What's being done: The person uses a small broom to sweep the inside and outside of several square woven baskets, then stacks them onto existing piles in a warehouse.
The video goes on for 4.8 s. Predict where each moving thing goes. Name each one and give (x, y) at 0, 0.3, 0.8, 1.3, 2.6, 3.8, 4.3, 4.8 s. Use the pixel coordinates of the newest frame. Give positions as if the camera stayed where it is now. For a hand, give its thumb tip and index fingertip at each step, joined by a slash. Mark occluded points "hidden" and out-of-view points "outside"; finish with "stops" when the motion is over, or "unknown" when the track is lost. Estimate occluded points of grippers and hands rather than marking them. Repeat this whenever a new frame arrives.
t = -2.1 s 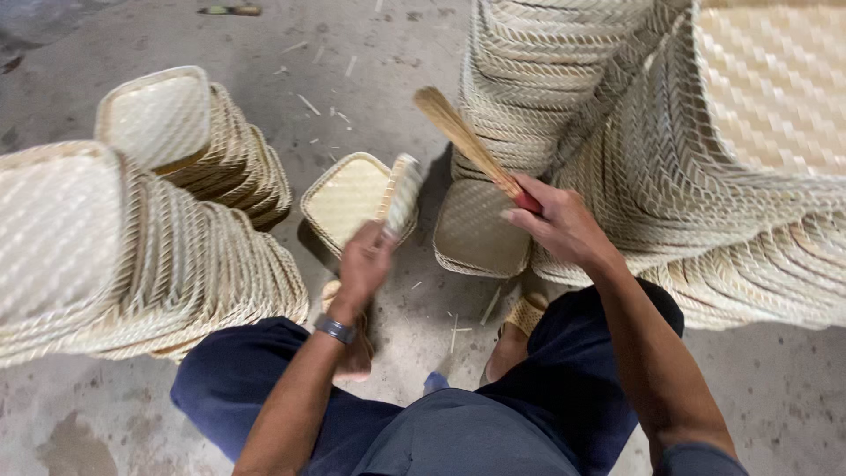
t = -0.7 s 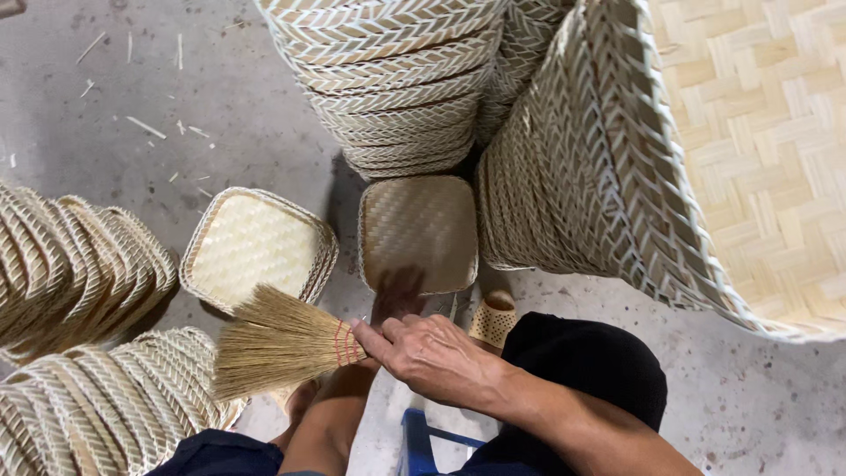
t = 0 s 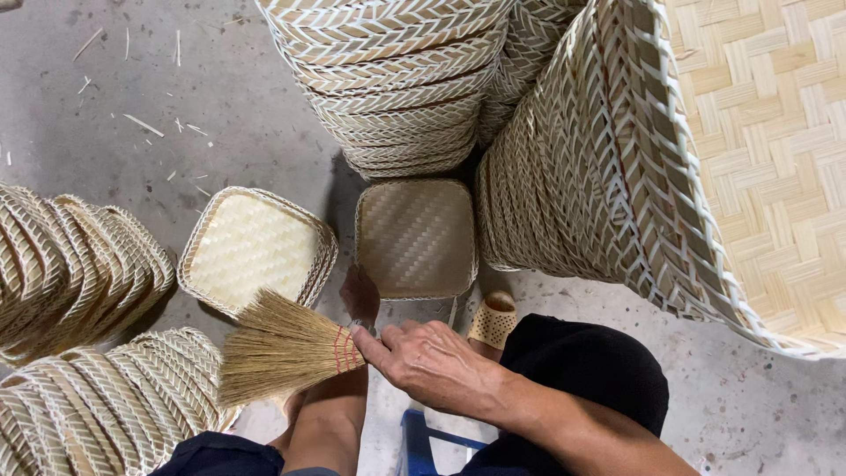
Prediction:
small straw hand broom: (299, 348) (302, 345) (307, 348) (319, 288) (350, 287) (273, 280) (190, 383) (215, 353)
square woven bamboo basket: (415, 238) (415, 238) (414, 240) (437, 258) stops
square woven bamboo basket: (250, 251) (250, 251) (250, 251) (250, 251) (243, 272) (239, 335) (287, 414) (121, 371)
left hand: (367, 267)/(351, 262) (369, 275)/(355, 268) (401, 301)/(388, 285) (282, 321)/(275, 339) (229, 327)/(231, 322) outside/(161, 461) outside outside
right hand: (402, 357)/(361, 323) (404, 357)/(364, 319) (386, 361)/(366, 321) (416, 328)/(387, 288) (418, 323)/(399, 286) (335, 397)/(367, 342) (341, 460)/(347, 391) (383, 383)/(364, 341)

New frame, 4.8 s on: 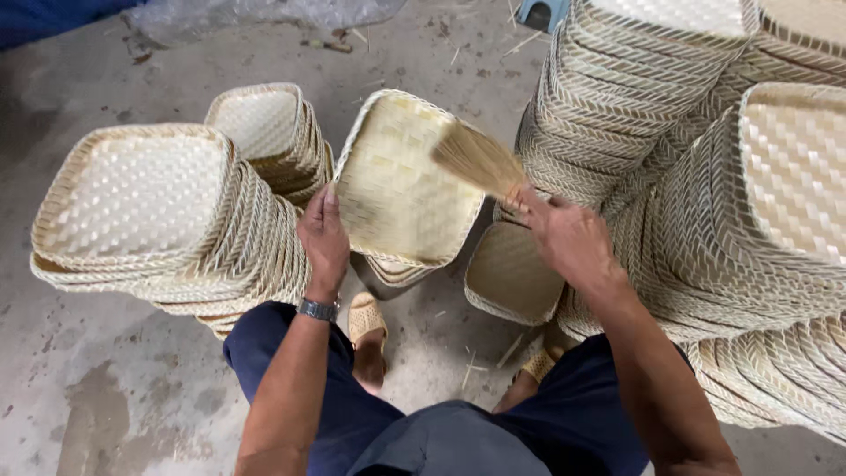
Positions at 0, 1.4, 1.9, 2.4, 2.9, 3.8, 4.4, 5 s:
small straw hand broom: (489, 169) (438, 213) (499, 186) (510, 215) (546, 160) (467, 271) (452, 266) (549, 141)
square woven bamboo basket: (408, 180) (455, 229) (398, 214) (400, 213) (438, 233) (395, 208) (370, 183) (424, 220)
left hand: (331, 195)/(337, 187) (417, 317)/(440, 293) (375, 271)/(390, 254) (346, 253)/(345, 234) (373, 285)/(377, 268) (333, 215)/(342, 212) (313, 218)/(315, 209) (402, 270)/(416, 253)
right hand: (540, 219)/(539, 202) (497, 249)/(501, 230) (540, 246)/(524, 230) (522, 245)/(518, 262) (520, 227)/(516, 215) (510, 306)/(499, 285) (491, 314)/(478, 289) (533, 209)/(531, 220)

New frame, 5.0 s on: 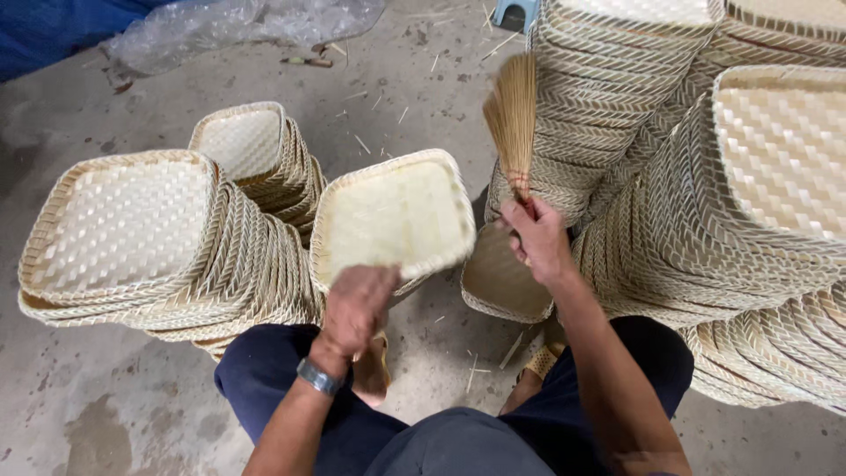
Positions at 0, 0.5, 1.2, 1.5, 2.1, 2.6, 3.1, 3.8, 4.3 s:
small straw hand broom: (516, 132) (534, 146) (454, 189) (414, 197) (491, 215) (425, 251) (436, 248) (435, 245) (464, 209)
square woven bamboo basket: (393, 222) (422, 207) (372, 204) (404, 224) (443, 269) (490, 269) (502, 264) (508, 273) (508, 273)
left hand: (382, 273)/(394, 255) (390, 300)/(340, 275) (322, 247)/(319, 226) (345, 257)/(343, 237) (415, 307)/(408, 295) (457, 325)/(453, 319) (470, 310)/(465, 308) (445, 304)/(444, 287) (366, 280)/(351, 291)
right hand: (506, 201)/(506, 212) (489, 219)/(501, 218) (485, 236)/(483, 230) (463, 236)/(456, 226) (524, 255)/(532, 250) (469, 273)/(474, 267) (481, 273)/(474, 258) (477, 272)/(474, 262) (493, 246)/(499, 224)

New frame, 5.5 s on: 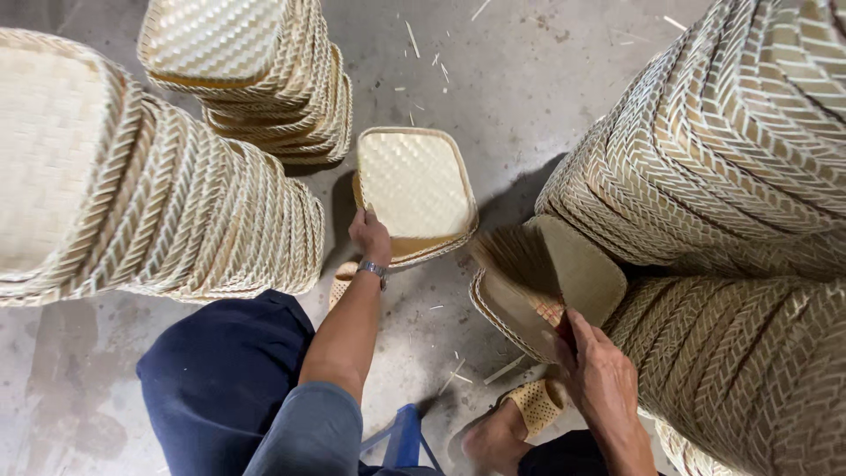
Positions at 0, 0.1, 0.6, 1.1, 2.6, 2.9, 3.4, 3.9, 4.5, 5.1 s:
small straw hand broom: (529, 278) (538, 276) (516, 257) (665, 263) (558, 343) (406, 361) (755, 281) (463, 450) (726, 234) (550, 263)
square woven bamboo basket: (414, 184) (413, 190) (450, 241) (466, 283) (437, 270) (454, 306) (499, 341) (458, 325) (460, 322) (459, 401)
left hand: (370, 210)/(373, 218) (363, 206)/(364, 202) (349, 262)/(354, 241) (350, 312)/(360, 282) (331, 284)/(323, 238) (319, 318)/(353, 289) (403, 406)/(358, 330) (365, 364)/(375, 353) (341, 369)/(345, 343) (367, 360)/(391, 339)
right hand: (557, 337)/(569, 309) (563, 336)/(574, 307) (535, 326)/(533, 317) (588, 366)/(613, 355) (611, 396)/(590, 368) (509, 443)/(483, 395) (644, 382)/(657, 389) outside (623, 347)/(618, 319) (569, 393)/(606, 347)

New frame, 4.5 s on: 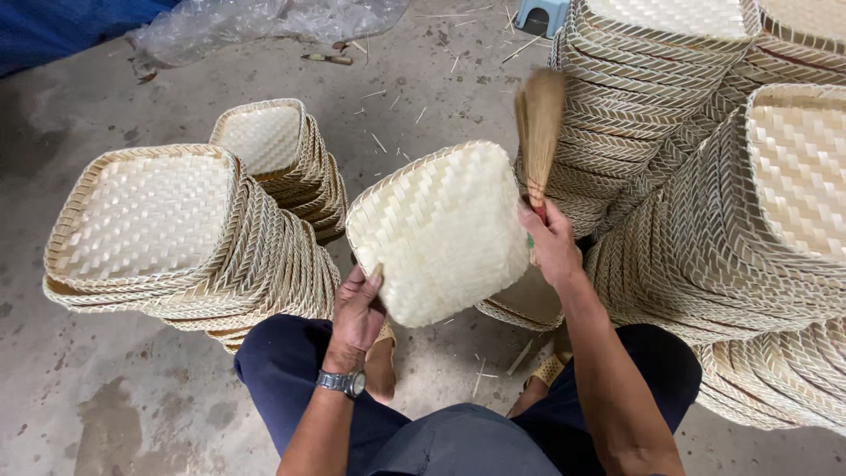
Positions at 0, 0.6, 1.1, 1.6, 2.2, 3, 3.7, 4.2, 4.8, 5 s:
small straw hand broom: (538, 143) (460, 154) (469, 218) (453, 161) (478, 189) (542, 144) (424, 263) (470, 176) (461, 243) (444, 247)
square woven bamboo basket: (438, 233) (444, 263) (365, 181) (386, 208) (394, 208) (429, 209) (371, 194) (406, 219) (479, 259) (504, 251)
left hand: (375, 279)/(375, 262) (391, 244)/(401, 238) (310, 210)/(320, 209) (320, 211)/(329, 203) (338, 219)/(346, 213) (401, 305)/(429, 283) (322, 238)/(306, 214) (348, 247)/(349, 229) (426, 313)/(425, 300) (445, 309)/(446, 298)
right hand: (524, 217)/(520, 211) (490, 214)/(500, 192) (533, 273)/(503, 249) (515, 217)/(499, 187) (507, 253)/(501, 227) (501, 216)/(512, 214) (485, 284)/(470, 255) (510, 237)/(509, 205) (499, 269)/(497, 260) (482, 277)/(478, 260)

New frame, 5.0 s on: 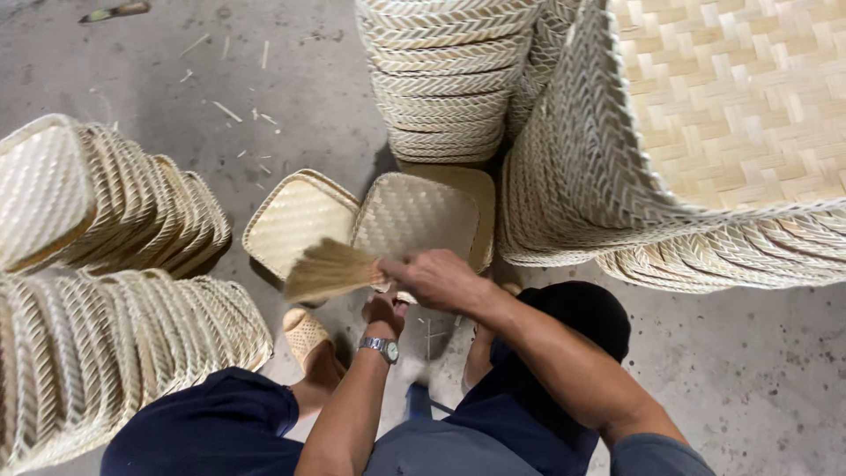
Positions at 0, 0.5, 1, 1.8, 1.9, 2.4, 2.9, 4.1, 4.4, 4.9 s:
small straw hand broom: (336, 271) (330, 262) (337, 255) (347, 237) (346, 235) (351, 239) (361, 218) (369, 227) (288, 219) (372, 169)
square woven bamboo basket: (415, 233) (428, 225) (431, 225) (431, 237) (430, 233) (432, 222) (457, 217) stops
square woven bamboo basket: (299, 225) (299, 225) (299, 225) (299, 225) (299, 225) (299, 225) (299, 225) (291, 237) (320, 243) (295, 249)
left hand: (391, 291)/(388, 278) (423, 283)/(426, 274) (399, 277)/(398, 274) (386, 239)/(376, 233) (393, 242)/(380, 234) (422, 272)/(404, 249) (433, 277)/(424, 254) (252, 277)/(249, 270) (247, 301)/(242, 287) (251, 354)/(245, 341)
right hand: (393, 286)/(383, 267) (393, 272)/(373, 254) (399, 270)/(382, 253) (410, 260)/(389, 234) (413, 261)/(391, 235) (415, 264)/(395, 239) (424, 258)/(409, 232) (422, 252)/(412, 226) (367, 251)/(341, 233) (382, 253)/(413, 255)

